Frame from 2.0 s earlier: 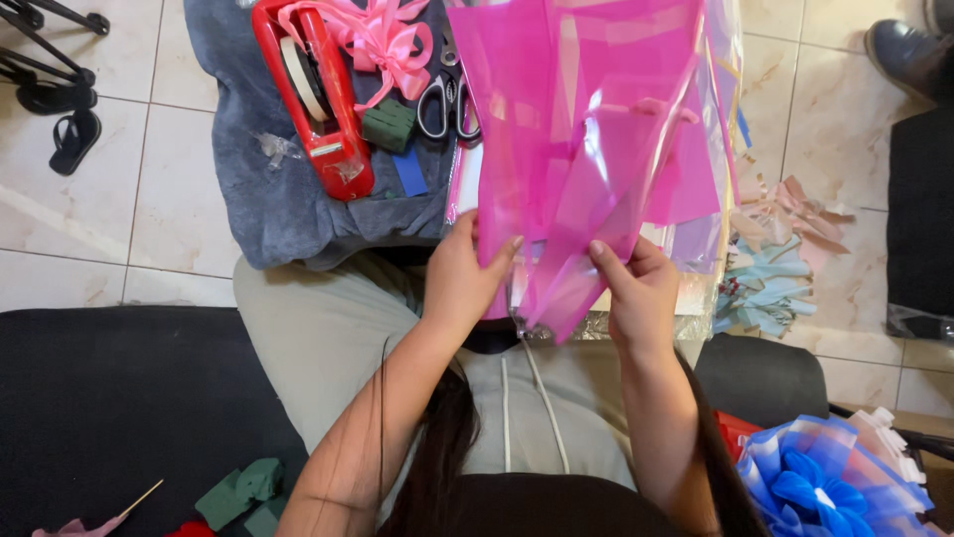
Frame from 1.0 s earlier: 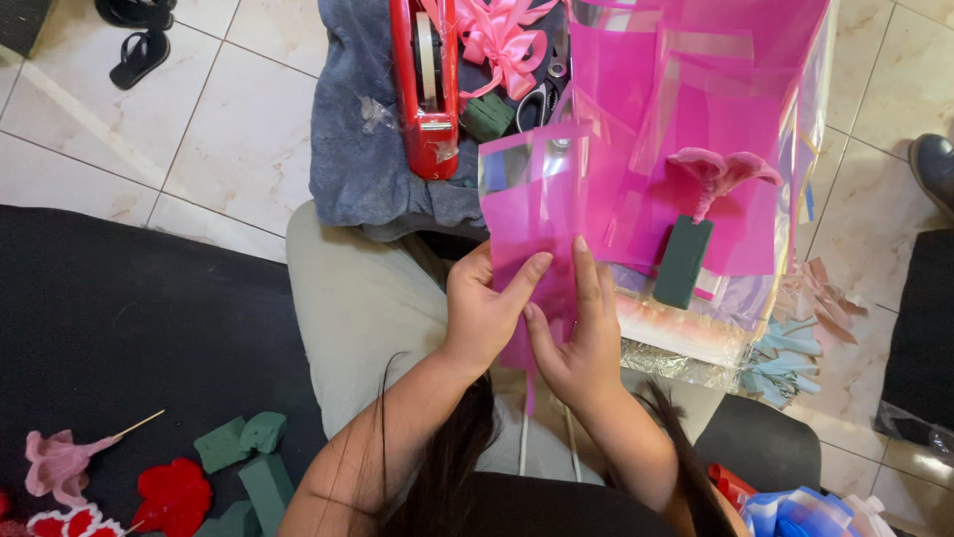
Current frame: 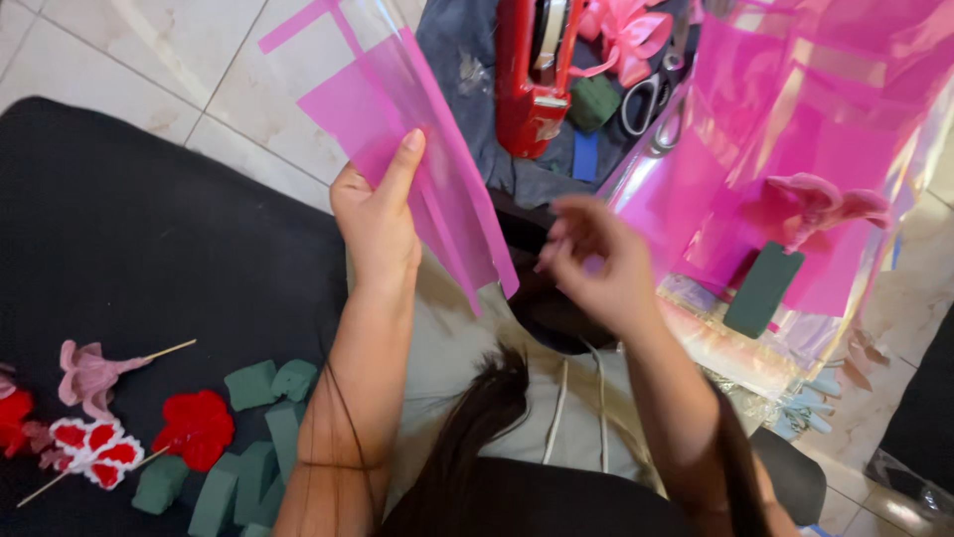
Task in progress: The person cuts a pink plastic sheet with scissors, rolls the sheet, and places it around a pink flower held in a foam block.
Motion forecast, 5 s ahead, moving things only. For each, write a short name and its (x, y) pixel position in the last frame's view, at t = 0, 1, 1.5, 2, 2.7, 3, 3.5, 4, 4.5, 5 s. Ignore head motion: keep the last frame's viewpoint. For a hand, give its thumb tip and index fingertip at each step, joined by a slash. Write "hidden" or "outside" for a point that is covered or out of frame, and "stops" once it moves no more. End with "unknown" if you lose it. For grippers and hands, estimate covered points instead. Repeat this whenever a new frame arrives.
pink plastic sheet with clear border: (410, 142) (448, 140) (489, 143) (527, 162) (580, 187) (676, 226) (719, 230) stops
pink plastic sheet with clear border: hidden (652, 235) (652, 235) (652, 235) (652, 235) (652, 235) (677, 206) (707, 228) (659, 242) (613, 262)
left hand: (427, 140)/(413, 144) (474, 142)/(463, 157) (518, 158)/(507, 178) (564, 200)/(552, 209) (634, 229)/(622, 225) (630, 219)/(609, 194) (588, 204)/(579, 210) (568, 228)/(573, 232) (521, 268)/(592, 141) (487, 241)/(611, 175)
right hand: (546, 254)/(557, 215) (559, 134)/(562, 140) (530, 211)/(535, 216) (546, 232)/(550, 236) (607, 308)/(692, 246) (684, 285)/(762, 254) (581, 337)/(644, 276) (635, 342)/(604, 325) (614, 407)/(602, 397) (601, 398)/(606, 388)

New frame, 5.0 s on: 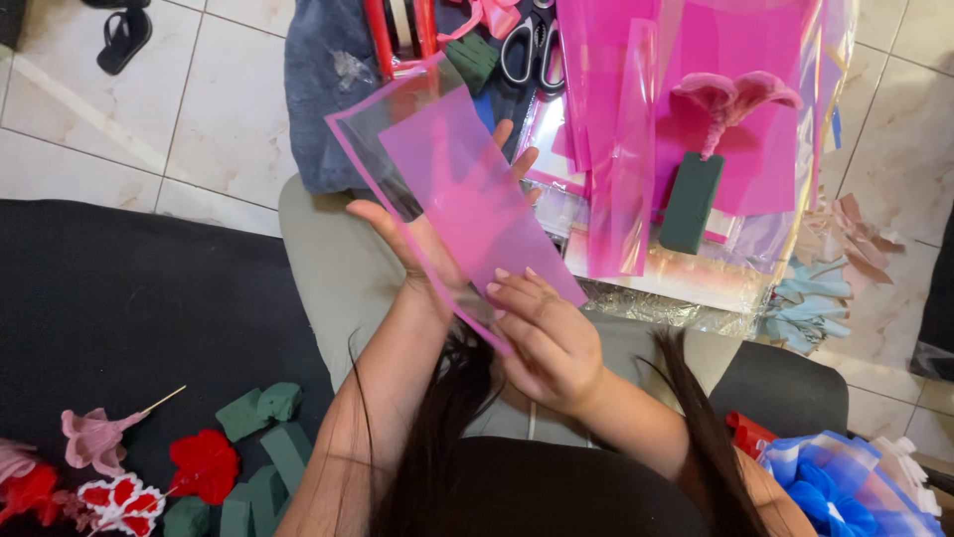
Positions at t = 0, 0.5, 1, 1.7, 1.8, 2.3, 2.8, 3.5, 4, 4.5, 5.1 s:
pink plastic sheet with clear border: (623, 152) (623, 152) (623, 152) (623, 152) (623, 152) (623, 152) (623, 152) (623, 152) (623, 152) (623, 152) (633, 208)
pink plastic sheet with clear border: (459, 206) (470, 171) (475, 175) (482, 169) (468, 165) (293, 158) (326, 149) (391, 134) (489, 140) (549, 201) (550, 206)
left hand: (350, 219)/(467, 124) (541, 238)/(492, 148) (527, 227)/(495, 181) (487, 213)/(478, 215) (471, 209)/(463, 211) (327, 193)/(322, 185) (347, 159)/(343, 152) (417, 164)/(415, 181) (498, 190)/(486, 188) (544, 234)/(536, 224) (562, 249)/(552, 238)
right hand: (498, 341)/(500, 331) (500, 287)/(506, 269) (505, 250)/(514, 253) (483, 250)/(497, 250) (476, 245)/(490, 245) (416, 73)/(419, 66) (420, 94)/(425, 100) (431, 175)/(437, 179) (499, 199)/(522, 188) (637, 171)/(677, 134) (643, 236)/(658, 201)

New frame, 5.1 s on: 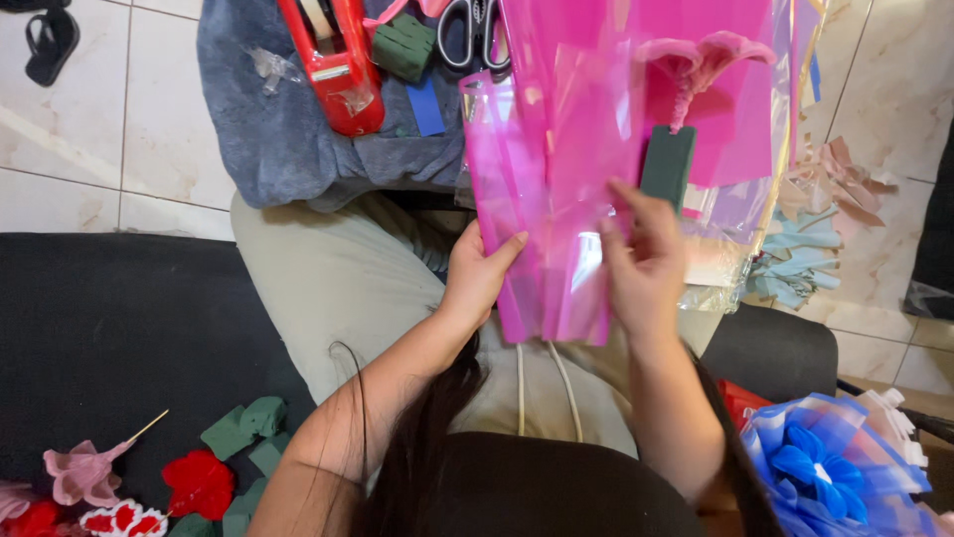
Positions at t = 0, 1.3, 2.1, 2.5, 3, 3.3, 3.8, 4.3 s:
pink plastic sheet with clear border: (589, 201) (590, 200) (599, 145) (604, 157) (607, 157) (604, 158) (604, 164) (604, 155)
pink plastic sheet with clear border: (507, 201) (541, 196) (530, 200) (530, 201) (532, 200) (531, 203) (533, 200) (535, 188)
pink flower in green foam block: (675, 128) (670, 132) (568, 225) (570, 222) (571, 218) (569, 231) stops
left hand: (525, 243)/(515, 232) (561, 248)/(542, 230) (554, 249)/(541, 235) (545, 255)/(541, 238) (544, 253)/(543, 240) (547, 250)/(544, 237) (531, 249)/(537, 241) (563, 275)/(546, 239)
right hand: (603, 228)/(615, 191) (653, 178)/(678, 162) (557, 284)/(571, 255) (561, 282)/(564, 258) (564, 279)/(576, 245) (562, 293)/(576, 258) (557, 293)/(575, 258) (566, 291)/(593, 257)

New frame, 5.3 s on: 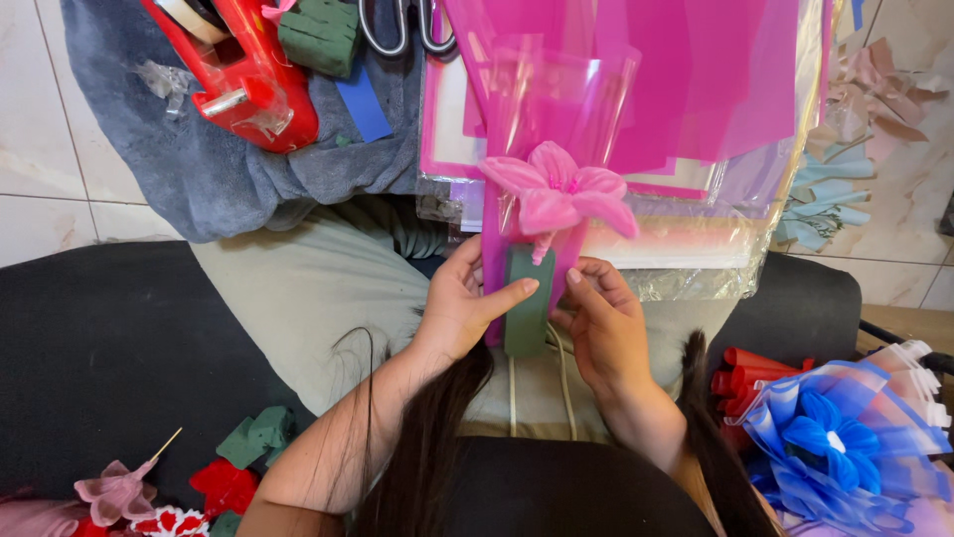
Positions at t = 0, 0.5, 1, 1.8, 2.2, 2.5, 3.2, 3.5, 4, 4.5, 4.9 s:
pink plastic sheet with clear border: (586, 149) (624, 156) (603, 159) (598, 174) (597, 175) (599, 178) (602, 170) (606, 171) (624, 163) (646, 149) (655, 146)
pink plastic sheet with clear border: (510, 201) (526, 163) (516, 210) (516, 216) (517, 215) (518, 218) (511, 210) (509, 211) (518, 170) (536, 154) (539, 152)
pink flower in green foam block: (540, 249) (558, 268) (542, 260) (540, 263) (541, 266) (542, 265) (542, 262) (540, 263) (549, 258) (568, 249) (571, 246)
left hand: (540, 295)/(513, 242) (542, 320)/(520, 256) (544, 310)/(526, 266) (540, 306)/(527, 270) (542, 307)/(528, 273) (542, 304)/(526, 273) (544, 303)/(525, 267) (545, 306)/(523, 269) (546, 312)/(526, 265) (529, 289)/(512, 262) (515, 273)/(514, 265)
right hand: (574, 283)/(572, 279) (571, 296)/(587, 281) (562, 282)/(570, 274) (566, 277)/(566, 286) (565, 278)/(565, 287) (580, 292)/(576, 299) (565, 293)/(570, 294) (557, 292)/(563, 296) (542, 318)/(565, 292) (560, 303)/(579, 281) (568, 302)/(588, 282)

